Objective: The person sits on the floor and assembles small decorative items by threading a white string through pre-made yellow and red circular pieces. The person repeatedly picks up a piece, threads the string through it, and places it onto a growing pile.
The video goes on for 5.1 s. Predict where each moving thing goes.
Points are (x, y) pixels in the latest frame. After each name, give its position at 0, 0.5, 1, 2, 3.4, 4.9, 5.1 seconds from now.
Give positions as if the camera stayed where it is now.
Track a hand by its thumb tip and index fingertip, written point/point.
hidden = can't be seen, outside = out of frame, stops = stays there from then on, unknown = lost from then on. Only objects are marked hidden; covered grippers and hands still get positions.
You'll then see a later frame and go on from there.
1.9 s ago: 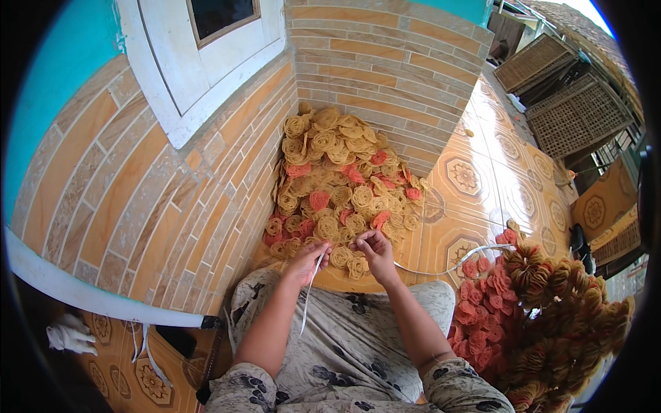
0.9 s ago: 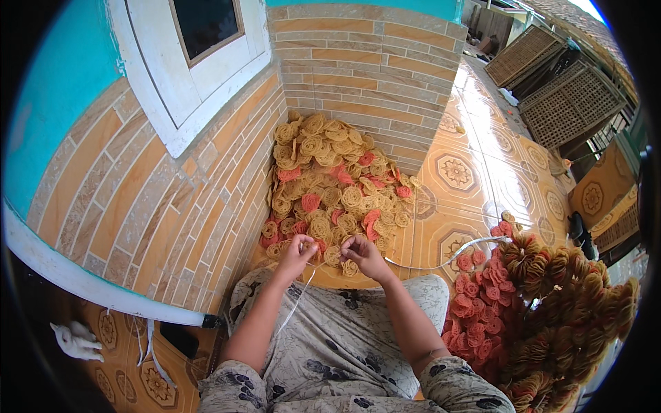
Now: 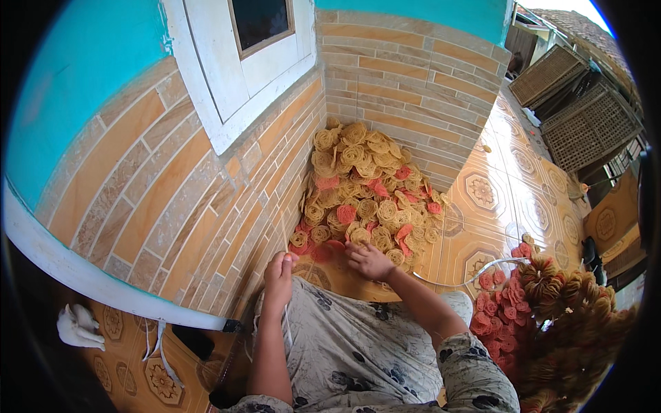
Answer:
white string: (288, 325) (344, 265) (337, 299) (338, 302) (333, 305) hidden hidden
thin wooden needle: (284, 233) (336, 231) (375, 251) (379, 252) (380, 254) (385, 261) (387, 260)
left hand: (290, 253)/(297, 259) (337, 249)/(344, 252) (363, 266)/(368, 273) (366, 268)/(372, 273) (366, 276)/(371, 276) (371, 278)/(373, 280) (370, 279)/(373, 281)
right hand: (356, 268)/(349, 260) (357, 279)/(355, 268) (388, 241)/(384, 242) (400, 245)/(398, 246) (397, 254)/(399, 250) (398, 262)/(400, 256) (397, 269)/(407, 255)

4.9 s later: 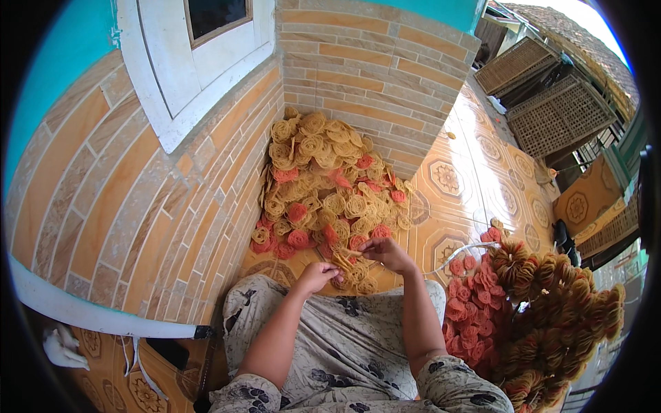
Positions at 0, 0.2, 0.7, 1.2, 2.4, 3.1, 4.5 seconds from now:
right hand: (365, 254)/(366, 247) (364, 260)/(374, 245) (373, 245)/(375, 242) (346, 274)/(356, 259) (364, 255)/(370, 248) (374, 242)/(377, 243) (363, 246)/(367, 243)

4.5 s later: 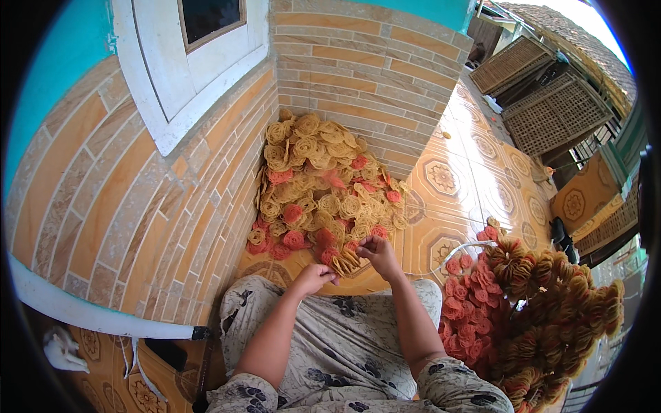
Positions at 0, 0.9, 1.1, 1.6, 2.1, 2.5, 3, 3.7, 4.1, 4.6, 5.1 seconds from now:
thin wooden needle: (349, 255) (337, 252) (339, 254) (333, 249) (338, 251) (338, 254) (341, 250) (339, 252) (329, 244) (335, 246) (332, 249)
bunch of yellow and red round pieces: (345, 261) (319, 289) (321, 289) (315, 287) stops
red round piece: hidden (352, 240) (351, 236) (323, 266) (327, 266) (328, 269) (330, 269) (330, 267) (321, 262) (327, 265) (327, 266)
yellow round piece: hidden hidden hidden hidden hidden hidden hidden (347, 241) (322, 254) hidden hidden
left hand: (334, 277)/(337, 277) (327, 271)/(327, 272) (329, 273)/(329, 273) (321, 270)/(319, 269) (325, 271)/(323, 270) (327, 275)/(324, 273) (327, 274)/(325, 272) (328, 271)/(328, 271) (317, 268)/(315, 269) (323, 268)/(322, 269) (324, 269)/(321, 269)
right hand: (358, 246)/(362, 243) (355, 242)/(360, 238) (353, 243)/(356, 242) (339, 266)/(346, 258) (352, 253)/(354, 247) (358, 244)/(365, 238) (358, 246)/(361, 238) (357, 241)/(359, 238) (344, 240)/(350, 231) (349, 235)/(353, 235) (345, 238)/(347, 239)

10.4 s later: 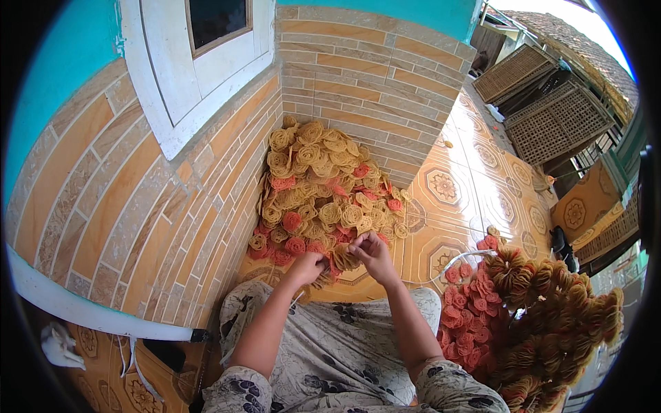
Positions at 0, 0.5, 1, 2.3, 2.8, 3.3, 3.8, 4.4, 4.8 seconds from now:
white string: (296, 298) (235, 336) (342, 265) (339, 255) (334, 247) (337, 257) (337, 281) (340, 276) (336, 276)
thin wooden needle: (343, 253) (353, 262) (359, 232) (349, 244) (342, 239) (343, 245) (347, 245) (348, 250) (340, 236)
bunch of yellow and red round pieces: (333, 268) (334, 279) (331, 288) stops
yellow round piece: hidden hidden hidden hidden hidden hidden (369, 239) (356, 233) (335, 250)
left hand: (325, 265)/(324, 263) (345, 272)/(342, 261) (351, 265)/(349, 262) (337, 255)/(340, 252) (336, 254)/(335, 248) (336, 249)/(345, 253) (338, 260)/(345, 269) (339, 262)/(346, 272) (333, 255)/(341, 261)
right hand: (352, 250)/(356, 246) (356, 250)/(357, 231) (371, 228)/(373, 215) (355, 248)/(347, 245) (353, 228)/(351, 228) (343, 237)/(343, 241) (373, 240)/(379, 231) (366, 234)/(368, 233) (354, 236)/(358, 221)

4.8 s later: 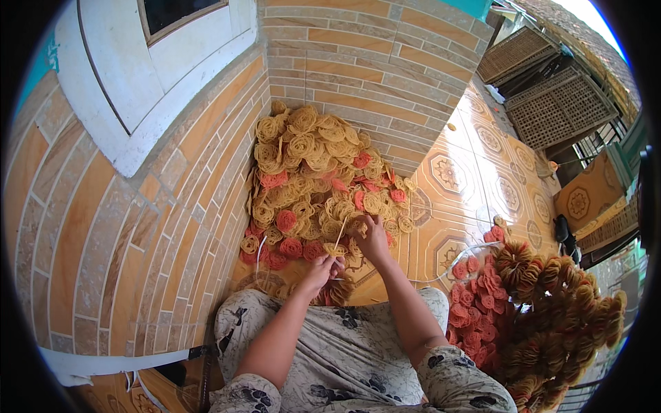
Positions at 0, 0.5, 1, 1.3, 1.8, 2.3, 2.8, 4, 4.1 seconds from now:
thin wooden needle: (340, 233) (346, 242) (348, 246) (358, 251) (360, 256) (348, 235) (351, 238) (341, 243) (339, 240)
red round piece: hidden hidden hidden (383, 242) (373, 238) (340, 247) (342, 249) hidden hidden
left hand: (333, 254)/(342, 260) (339, 258)/(346, 266) (341, 261)/(347, 268) (347, 268)/(351, 277) (350, 270)/(353, 280) (339, 259)/(345, 266) (342, 259)/(348, 266) (339, 259)/(340, 262) (339, 260)/(340, 264)
right hand: (355, 232)/(359, 215) (368, 216)/(366, 220) (368, 231)/(373, 231) (381, 242)/(391, 234) (383, 240)/(386, 238) (372, 214)/(376, 203) (370, 222)/(372, 221) (365, 233)/(370, 222) (365, 234)/(370, 224)

